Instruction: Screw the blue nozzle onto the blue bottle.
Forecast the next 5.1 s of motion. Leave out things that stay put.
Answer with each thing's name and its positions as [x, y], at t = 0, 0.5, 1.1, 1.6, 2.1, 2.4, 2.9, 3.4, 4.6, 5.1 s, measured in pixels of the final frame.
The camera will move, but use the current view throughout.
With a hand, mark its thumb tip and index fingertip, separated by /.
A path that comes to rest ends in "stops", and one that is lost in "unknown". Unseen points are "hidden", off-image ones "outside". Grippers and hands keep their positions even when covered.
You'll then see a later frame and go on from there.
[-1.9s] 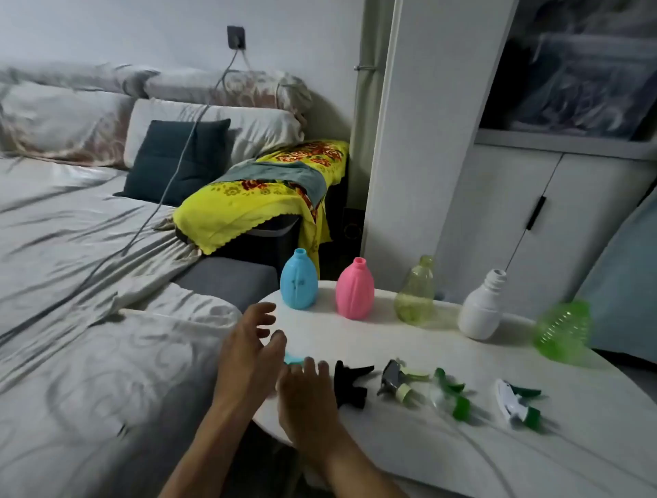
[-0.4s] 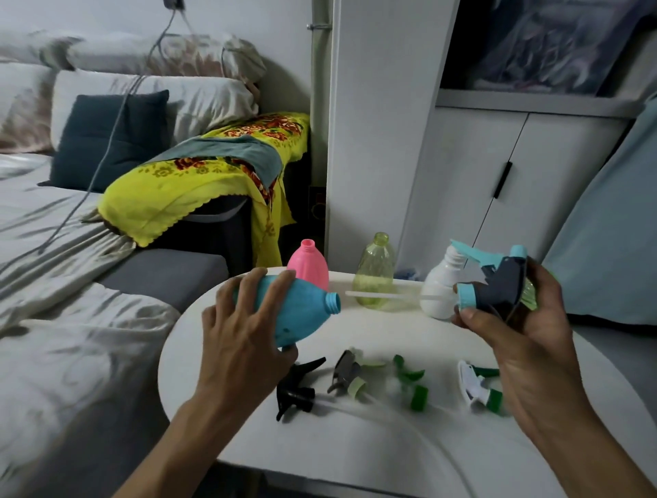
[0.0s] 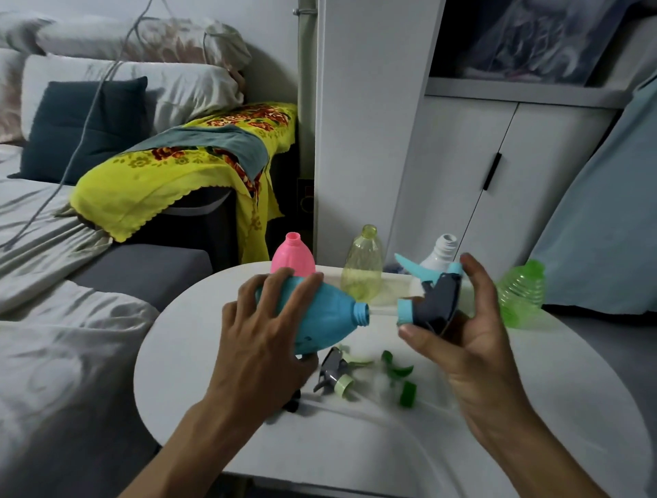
blue bottle: [313, 313] [324, 327] [331, 349] [336, 341] [372, 376] [371, 399] [379, 415] [377, 404] [236, 272] [231, 269]
blue and dark gray spray nozzle: [435, 296] [409, 312] [404, 360] [413, 371] [431, 310] [430, 299] [429, 288] [438, 280] [231, 207] [230, 219]
left hand: [309, 364]/[314, 283] [317, 376]/[323, 292] [323, 396]/[333, 309] [325, 373]/[339, 302] [384, 423]/[370, 335] [381, 429]/[385, 348] [379, 425]/[400, 371] [381, 421]/[393, 348] [259, 288]/[217, 249] [248, 282]/[218, 249]
right hand: [396, 337]/[451, 256] [366, 367]/[395, 286] [379, 363]/[379, 329] [387, 339]/[393, 339] [469, 321]/[426, 274] [425, 334]/[397, 304] [422, 320]/[386, 299] [429, 326]/[394, 309] [345, 344]/[349, 312] [348, 350]/[344, 329]

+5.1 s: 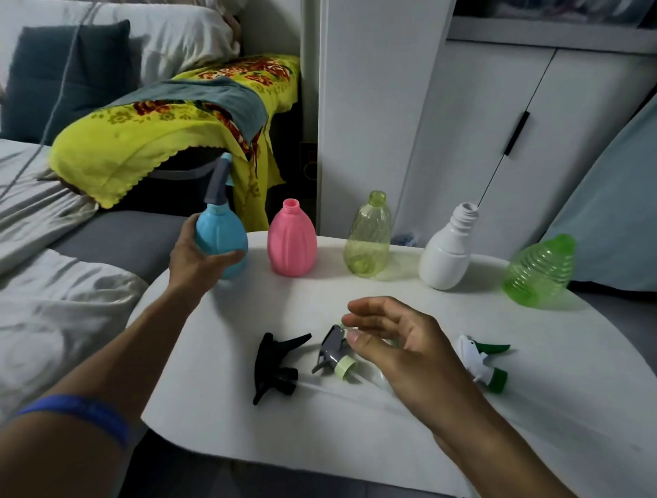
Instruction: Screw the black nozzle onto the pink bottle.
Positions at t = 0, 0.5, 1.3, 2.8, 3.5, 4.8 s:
blue and dark gray spray nozzle: [219, 182] [205, 178] stops
pink bottle: [292, 240] [292, 240] [292, 240] [352, 309] [345, 321] [362, 311]
black spray nozzle: [275, 366] [275, 366] [464, 251] [440, 279] [417, 318] [458, 284]
left hand: [242, 253]/[208, 217] [207, 282]/[183, 269] [311, 243]/[265, 202] [356, 359]/[342, 265] [348, 373]/[346, 276] [367, 356]/[354, 265]
right hand: [350, 334]/[347, 311] [287, 369]/[287, 341] [441, 268]/[448, 259] [407, 305]/[458, 246] [408, 332]/[398, 301] [415, 305]/[396, 284]

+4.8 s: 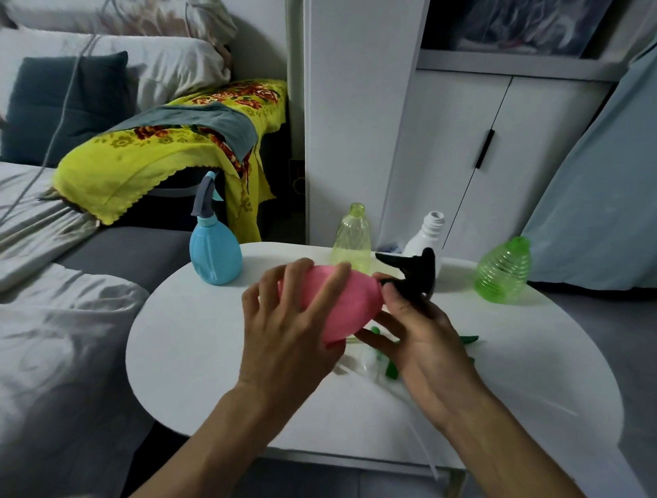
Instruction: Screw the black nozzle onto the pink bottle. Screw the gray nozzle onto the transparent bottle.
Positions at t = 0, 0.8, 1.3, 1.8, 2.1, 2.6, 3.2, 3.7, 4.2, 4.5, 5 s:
pink bottle: [341, 302] [359, 306] [368, 325] [374, 339] [378, 335] [375, 353] [375, 325] [349, 308] [287, 252] [289, 250] [289, 245]
black spray nozzle: [415, 275] [438, 255] [438, 243] [426, 240] [430, 236] [397, 238] [419, 232] [396, 250] [288, 201] stops
left hand: [348, 343]/[333, 264] [356, 325]/[338, 272] [365, 347]/[359, 286] [379, 369]/[379, 310] [394, 367]/[376, 295] [386, 383]/[396, 322] [388, 372]/[369, 290] [379, 343]/[343, 266] [300, 267]/[276, 226] [297, 264]/[275, 226] [278, 288]/[266, 272]
right hand: [382, 293]/[369, 279] [419, 272]/[410, 265] [426, 269]/[410, 261] [418, 272]/[403, 268] [419, 267]/[407, 264] [405, 273]/[382, 261] [412, 266]/[401, 259] [361, 290]/[365, 263] [355, 319]/[349, 300] [355, 319]/[346, 306] [350, 335]/[349, 333]

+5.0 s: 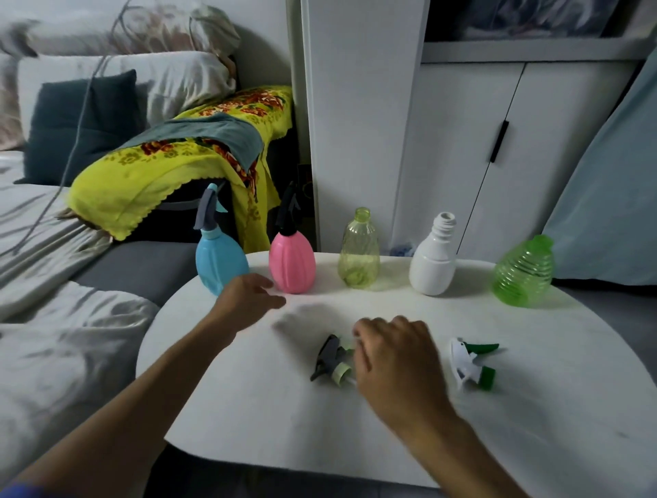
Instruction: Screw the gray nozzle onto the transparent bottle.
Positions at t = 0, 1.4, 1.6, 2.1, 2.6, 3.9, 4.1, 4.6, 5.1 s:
transparent yellowish bottle: [359, 251] [352, 257] [308, 303] [307, 305] [331, 311] [324, 351] [324, 351] [330, 340] [331, 336]
gray and pale green spray nozzle: [332, 359] [574, 247] [592, 241] [529, 243] [419, 289] [412, 349] [406, 346] [412, 337] [414, 343]
left hand: [284, 300]/[273, 283] [367, 293]/[338, 236] [310, 339]/[292, 272] [302, 348]/[288, 283] [324, 352]/[312, 282] [325, 396]/[330, 317] [325, 398]/[330, 319] [325, 381]/[322, 307] [317, 370]/[320, 302]
right hand: [357, 349]/[356, 346] [544, 259]/[595, 219] [563, 257]/[627, 211] [505, 263]/[543, 217] [407, 305]/[422, 272] [378, 367]/[374, 336] [378, 368]/[371, 339] [386, 337]/[388, 315] [387, 341]/[385, 304]

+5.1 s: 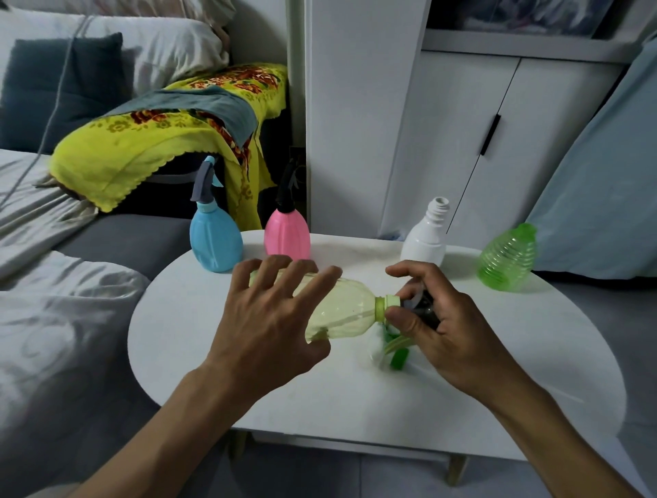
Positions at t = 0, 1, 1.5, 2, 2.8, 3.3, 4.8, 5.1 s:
transparent yellowish bottle: [331, 307] [331, 306] [332, 306] [332, 308] [361, 378] [348, 373] [384, 340] [364, 296]
gray and pale green spray nozzle: [414, 310] [418, 309] [418, 311] [422, 313] [419, 245] [413, 248] [442, 235] [392, 200]
left hand: [315, 339]/[321, 274] [319, 338]/[323, 273] [318, 336]/[324, 273] [320, 338]/[329, 274] [386, 365]/[395, 344] [381, 371]/[380, 350] [409, 365]/[390, 298] [388, 321]/[362, 260]
right hand: [388, 309]/[387, 274] [380, 313]/[391, 259] [377, 327]/[389, 265] [379, 326]/[387, 282] [411, 290]/[381, 267] [395, 287]/[378, 274] [413, 263]/[392, 256] [350, 296]/[367, 253]

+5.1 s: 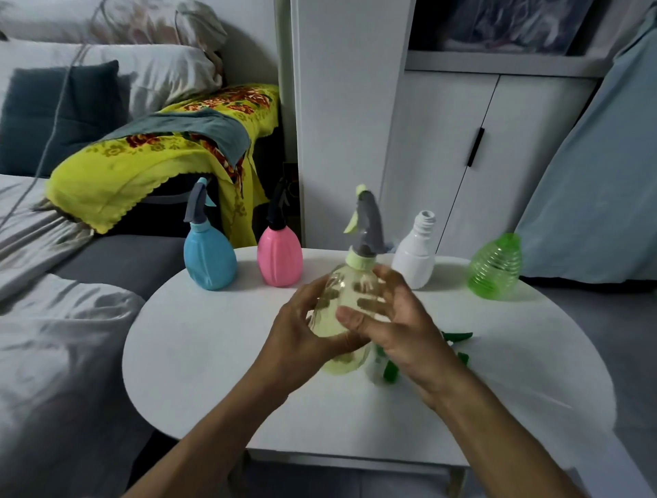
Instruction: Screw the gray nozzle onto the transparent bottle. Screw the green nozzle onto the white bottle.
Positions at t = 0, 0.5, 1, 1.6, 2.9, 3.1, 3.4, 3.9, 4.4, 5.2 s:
transparent yellowish bottle: [346, 313] [350, 250] [349, 257] stops
gray and pale green spray nozzle: [366, 223] [361, 185] [356, 198] stops
white bottle: [415, 254] [415, 254] [415, 254] [415, 254] [329, 307] [326, 309] [326, 313] [329, 314] [326, 320] [328, 331]
green and clear spray nozzle: [383, 366] [383, 366] [383, 366] [383, 366] [394, 314] [505, 229] [557, 224] [456, 261] [405, 303] [405, 328]
left hand: [375, 335]/[350, 275] [329, 303]/[309, 267] [329, 293]/[316, 267] [331, 297]/[326, 275] [342, 343]/[327, 288] [331, 345]/[321, 290] [329, 351]/[318, 295] [332, 352]/[321, 296] [314, 355]/[315, 298] [315, 366]/[323, 306]
right hand: [337, 312]/[353, 269] [343, 247]/[367, 228] [343, 258]/[369, 237] [409, 246]/[433, 221] [401, 321]/[406, 314] [490, 253]/[491, 245] [536, 239]/[530, 230] [435, 283]/[428, 268] [381, 319]/[383, 301] [375, 350]/[384, 316]

